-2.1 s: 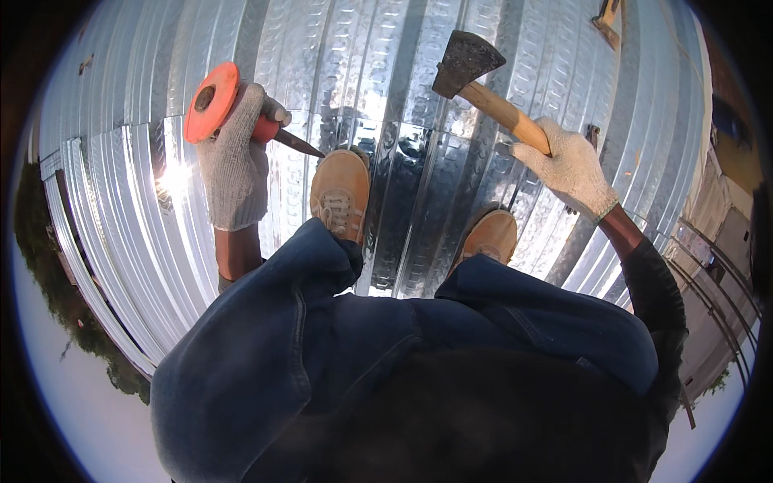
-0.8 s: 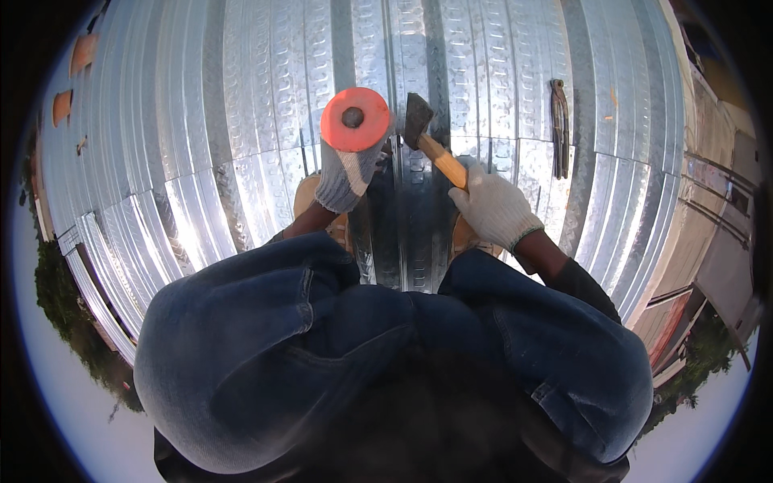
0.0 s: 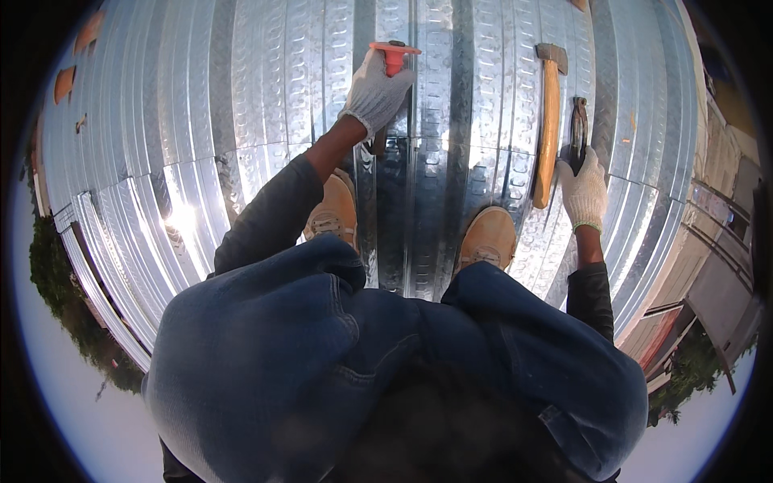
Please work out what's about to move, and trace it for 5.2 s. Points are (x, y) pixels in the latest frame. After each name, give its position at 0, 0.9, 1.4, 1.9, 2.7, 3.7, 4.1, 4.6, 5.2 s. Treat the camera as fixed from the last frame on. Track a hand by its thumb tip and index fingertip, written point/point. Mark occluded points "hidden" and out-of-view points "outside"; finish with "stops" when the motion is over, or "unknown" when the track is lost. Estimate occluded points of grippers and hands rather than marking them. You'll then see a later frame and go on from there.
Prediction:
dark metal pincers: (579, 135) (474, 203) (471, 209) (468, 197) (466, 197) (458, 198) (464, 194) (469, 194) (471, 191)
left hand: (409, 73)/(393, 53) (475, 219)/(504, 198) (469, 209)/(485, 186) (446, 210)/(446, 194) (456, 193)/(471, 214) (447, 152)/(475, 175) (470, 161)/(473, 178) (457, 149)/(471, 176) (461, 148)/(475, 179)
right hand: (569, 156)/(589, 148) (479, 217)/(469, 229) (463, 207)/(457, 225) (471, 202)/(460, 211) (490, 198)/(475, 188) (467, 189)/(463, 183) (455, 181)/(475, 187) (479, 184)/(477, 209) (465, 196)/(468, 215)

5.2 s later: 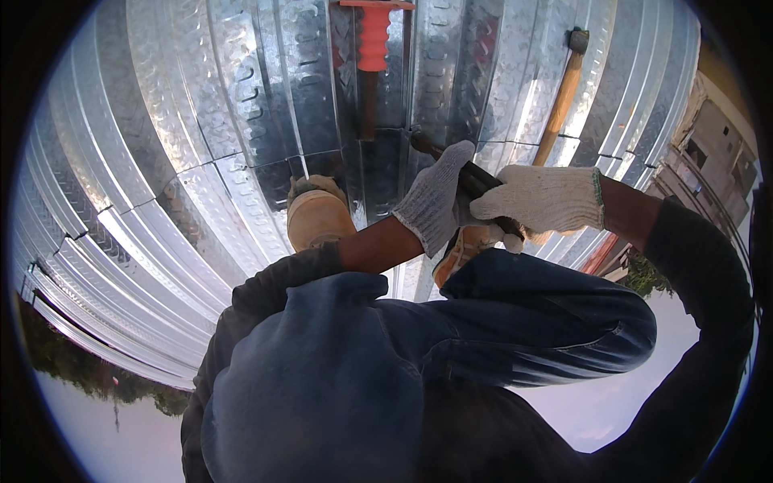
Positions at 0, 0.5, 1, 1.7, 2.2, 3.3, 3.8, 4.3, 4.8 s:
dark metal pincers: (471, 181) (460, 187) (459, 194) (473, 177) (462, 187) (443, 184) (451, 181) (470, 179) (445, 188)
left hand: (468, 143)/(477, 170) (466, 161)/(471, 181) (468, 171)/(470, 189) (462, 162)/(480, 182) (461, 168)/(472, 181) (468, 201)/(451, 196) (476, 203)/(457, 193) (473, 201)/(478, 186) (468, 201)/(464, 209)
right hand: (482, 214)/(483, 229) (476, 226)/(481, 236) (471, 234)/(467, 231) (493, 214)/(490, 196) (484, 210)/(472, 202) (445, 219)/(444, 210) (452, 222)/(450, 200) (475, 194)/(473, 199) (445, 217)/(438, 208)

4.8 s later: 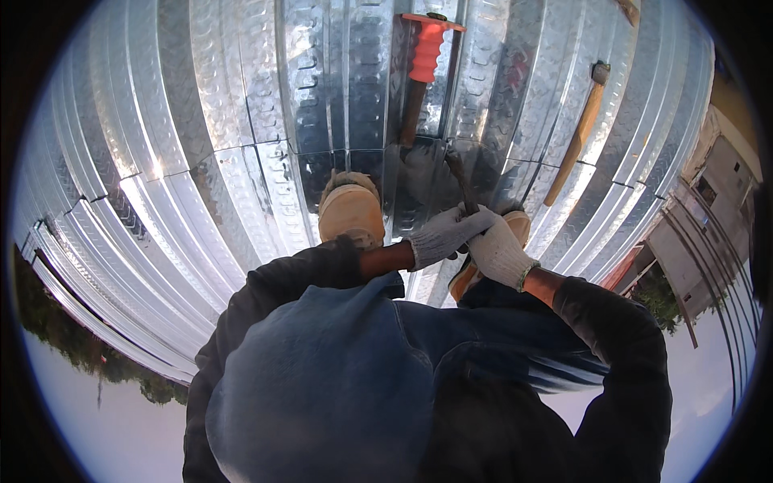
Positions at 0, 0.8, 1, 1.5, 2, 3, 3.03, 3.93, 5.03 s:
dark metal pincers: (467, 200) (502, 165) (478, 196) (500, 184) (498, 183) (512, 191) (513, 195) (626, 161) (534, 165)
left hand: (489, 213)/(483, 222) (482, 229)/(480, 227) (479, 200)/(489, 212) (483, 213)/(487, 223) (480, 287)/(479, 273) (455, 317)/(453, 281) (456, 317)/(453, 281) (451, 276)/(449, 245) (383, 210)/(386, 194)
right hand: (465, 227)/(459, 219) (509, 192)/(525, 193) (476, 220)/(479, 234) (500, 210)/(507, 212) (515, 217)/(521, 200) (528, 226)/(536, 208) (530, 220)/(535, 201) (628, 191)/(624, 181) (583, 112)/(581, 111)

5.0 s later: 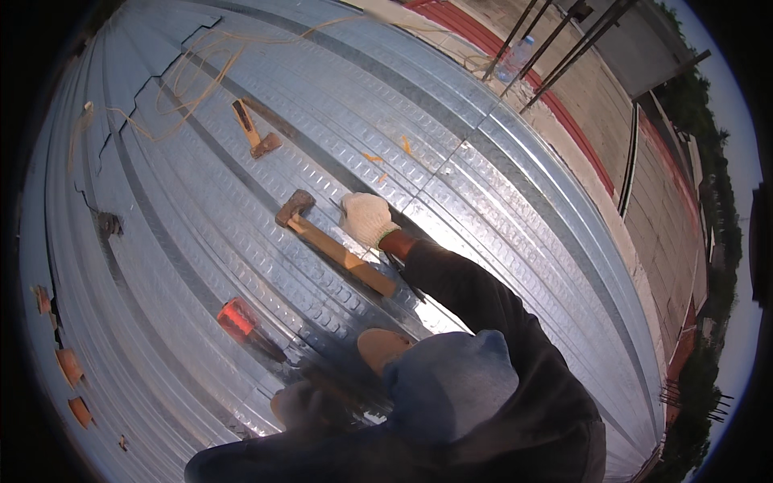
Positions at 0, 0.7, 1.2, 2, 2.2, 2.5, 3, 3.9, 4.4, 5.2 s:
large wooden-handled hammer: (332, 248) (332, 248) (332, 248) (332, 248) (331, 245) (329, 255) (269, 338) (182, 408) (176, 400) (176, 400)
dark metal pincers: (399, 268) (404, 259) (405, 252) (362, 254) (374, 249) (375, 250) (314, 316) (195, 391) (190, 379) (190, 332)
left hand: (320, 396)/(312, 386) (316, 395)/(312, 390) (283, 430)/(280, 427) (294, 426)/(293, 423) (296, 421)/(293, 417) (280, 428)/(268, 425) (261, 456)/(256, 462) (258, 447)/(252, 454) (263, 451)/(259, 458) (232, 437)/(229, 428)
right hand: (348, 214)/(351, 212) (508, 87)/(505, 96) (403, 274)/(403, 240) (350, 264)/(350, 241) (340, 269)/(356, 245) (341, 265)/(348, 257) (298, 344)/(300, 326) (192, 409)/(194, 393) (184, 389)/(184, 377) (180, 327)/(181, 321)

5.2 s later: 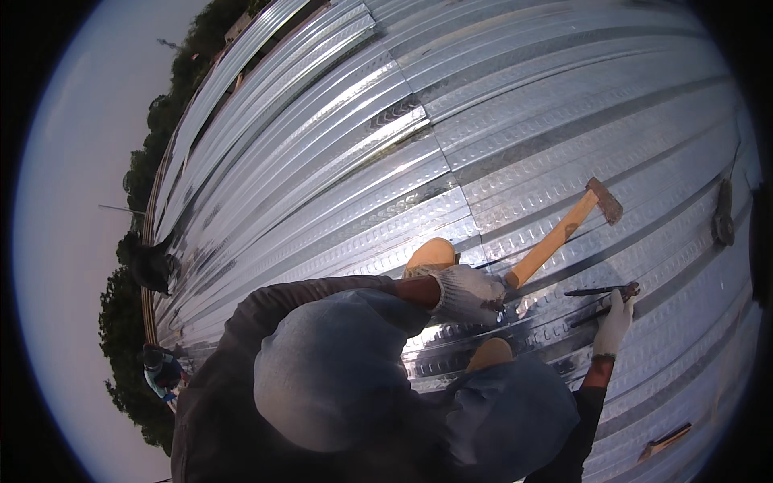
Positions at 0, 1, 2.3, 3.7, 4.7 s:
chisel with orange grip and hand guard: (571, 408) (571, 408) (568, 410) (457, 198) (541, 275)
large wooden-handled hammer: (558, 235) (558, 235) (562, 235) (551, 225) (590, 314)
left hand: (487, 328)/(493, 308) (489, 295)/(496, 286) (544, 254)/(550, 255) (470, 197)/(477, 189) (555, 287)/(550, 289)
right hand: (616, 290)/(617, 286) (589, 409)/(600, 425) (566, 403)/(572, 412) (530, 222)/(549, 217) (554, 339)/(573, 332)

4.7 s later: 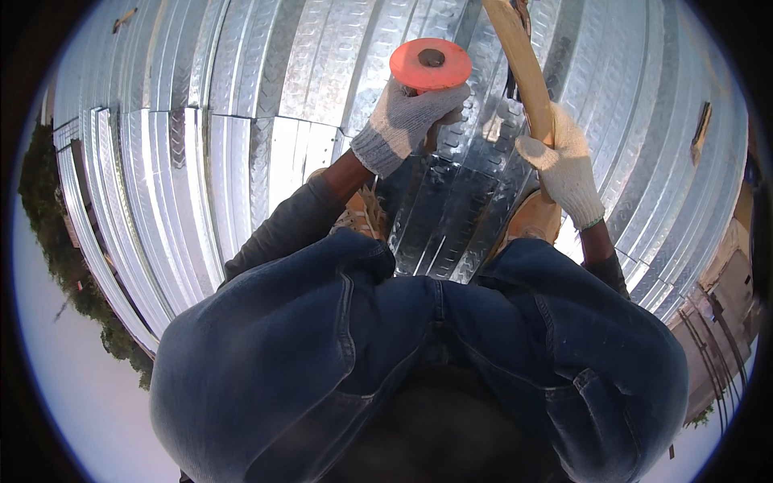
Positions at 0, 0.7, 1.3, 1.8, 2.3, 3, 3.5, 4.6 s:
chisel with orange grip and hand guard: (430, 99) (461, 102) (472, 103) (472, 99) (470, 99) (461, 97) stops
large wooden-handled hammer: (528, 78) (605, 110) (641, 108) (604, 108) (600, 109) (611, 96) (572, 97) (600, 88)
left hand: (459, 93)/(458, 98) (482, 119)/(480, 95) (498, 112)/(484, 86) (493, 108)/(478, 81) (494, 105)/(476, 81) (483, 101)/(463, 81) (475, 112)/(464, 88) (483, 105)/(474, 108)
right hand: (519, 138)/(530, 111) (553, 152)/(567, 140) (600, 136)/(600, 132) (575, 141)/(581, 149) (578, 140)/(588, 142) (586, 118)/(592, 113) (573, 129)/(582, 109) (573, 123)/(587, 111)

